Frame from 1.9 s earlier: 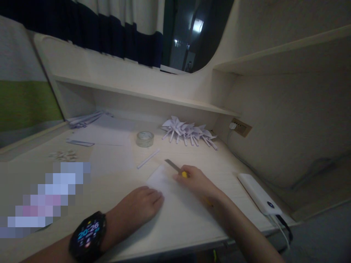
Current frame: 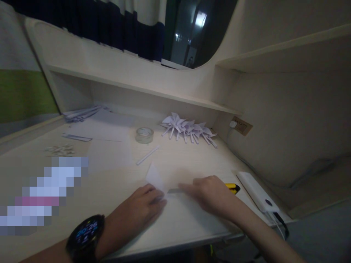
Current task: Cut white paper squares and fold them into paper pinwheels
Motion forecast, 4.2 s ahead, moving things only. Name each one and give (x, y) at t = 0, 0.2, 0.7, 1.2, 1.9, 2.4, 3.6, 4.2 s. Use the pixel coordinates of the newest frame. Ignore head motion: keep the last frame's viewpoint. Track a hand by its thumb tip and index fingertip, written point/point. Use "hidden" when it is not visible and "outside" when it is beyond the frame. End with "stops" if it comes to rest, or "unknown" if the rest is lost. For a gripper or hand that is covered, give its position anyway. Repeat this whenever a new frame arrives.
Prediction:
yellow utility knife: (228, 188) (230, 188) (231, 190) (232, 190) (235, 197) (232, 189) (235, 192) (235, 194)
right hand: (193, 192)/(181, 186) (195, 193)/(181, 188) (193, 195)/(180, 190) (194, 195)/(181, 191) (191, 201)/(182, 195) stops

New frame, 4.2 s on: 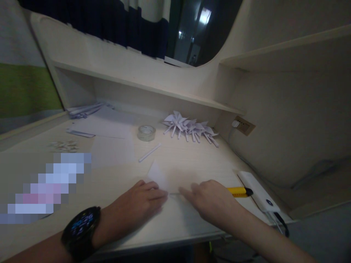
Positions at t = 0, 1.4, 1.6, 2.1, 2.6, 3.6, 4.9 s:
yellow utility knife: (236, 192) (237, 195) (236, 193) (243, 190) (232, 188) (232, 186) (230, 181)
folded white paper square: (156, 177) (155, 177) (155, 177) (150, 213) (160, 220) stops
left hand: (164, 205)/(171, 202) (164, 207)/(170, 205) (165, 208)/(172, 203) (160, 199)/(173, 192) (160, 206)/(172, 196) stops
right hand: (192, 197)/(183, 192) (192, 198)/(184, 193) (193, 198)/(184, 192) (205, 187)/(189, 180) (196, 187)/(184, 180) (196, 188)/(183, 182) (190, 187)/(182, 182)

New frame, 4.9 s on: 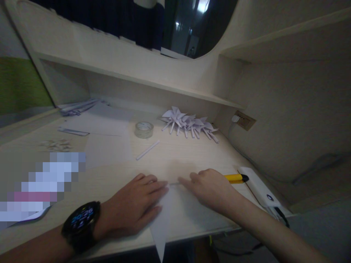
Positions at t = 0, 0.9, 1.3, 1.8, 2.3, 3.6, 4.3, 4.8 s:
yellow utility knife: (232, 178) (233, 180) (233, 181) (233, 182) (233, 182) (233, 180) (244, 178) (241, 181)
folded white paper square: (162, 221) (161, 221) (161, 223) (160, 222) (160, 222) (157, 221) (151, 189) (141, 181)
left hand: (159, 208)/(171, 192) (160, 208)/(171, 193) (163, 209)/(173, 192) (162, 208)/(174, 191) (161, 207)/(173, 191) (161, 206)/(173, 191) (131, 211)/(152, 204) (151, 219)/(164, 213)
right hand: (191, 185)/(181, 180) (192, 187)/(182, 180) (192, 186)/(182, 181) (192, 186)/(183, 181) (192, 186)/(182, 181) (195, 185)/(182, 179) (204, 174)/(190, 168) (202, 177)/(188, 172)

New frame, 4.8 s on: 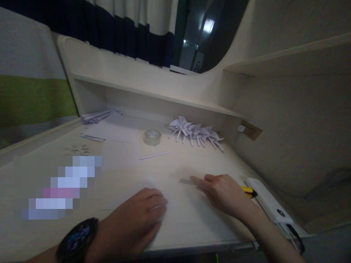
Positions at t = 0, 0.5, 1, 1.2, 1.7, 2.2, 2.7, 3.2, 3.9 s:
yellow utility knife: (246, 191) (246, 202) (243, 197) stops
folded white paper square: (149, 186) (171, 206) (172, 208) stops
left hand: (158, 222)/(170, 218) (165, 224)/(182, 209) (165, 224)/(182, 208) (165, 225)/(183, 207) (165, 225)/(183, 207) (164, 225)/(183, 206) (165, 226)/(183, 206) (168, 225)/(184, 205) (168, 225)/(183, 205)
right hand: (207, 185)/(194, 179) (205, 200)/(192, 193) stops

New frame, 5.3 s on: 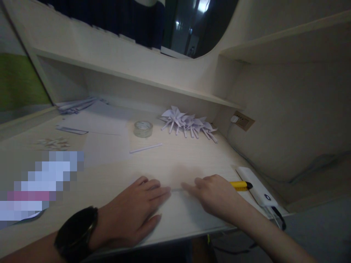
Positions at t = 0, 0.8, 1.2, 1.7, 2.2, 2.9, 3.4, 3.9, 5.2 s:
yellow utility knife: (237, 186) (237, 186) (238, 186) (249, 187) (246, 188) (238, 183) (232, 178) (230, 175) (227, 168)
folded white paper square: (167, 204) (166, 204) (165, 203) (162, 198) (136, 216) (151, 198) (152, 191) (148, 185) (148, 185)
left hand: (160, 217)/(176, 198) (159, 217)/(173, 199) (157, 214)/(173, 198) (160, 202)/(169, 186) (130, 213)/(152, 196) (163, 205)/(175, 193) (161, 201)/(173, 188) (161, 197)/(173, 189) (161, 197)/(173, 190)
right hand: (199, 191)/(184, 185) (198, 191)/(184, 185) (198, 191)/(184, 185) (204, 184)/(193, 177) (204, 185)/(192, 179) (198, 180)/(188, 177) (196, 179)/(184, 174) (193, 180)/(183, 176) (192, 178)/(183, 176)

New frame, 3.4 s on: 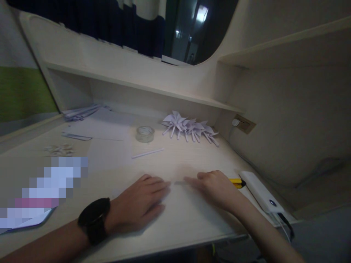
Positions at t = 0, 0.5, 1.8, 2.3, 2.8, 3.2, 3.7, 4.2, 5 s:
yellow utility knife: (234, 183) (233, 180) (229, 173) (230, 173) stops
folded white paper square: (154, 197) (150, 190) stops

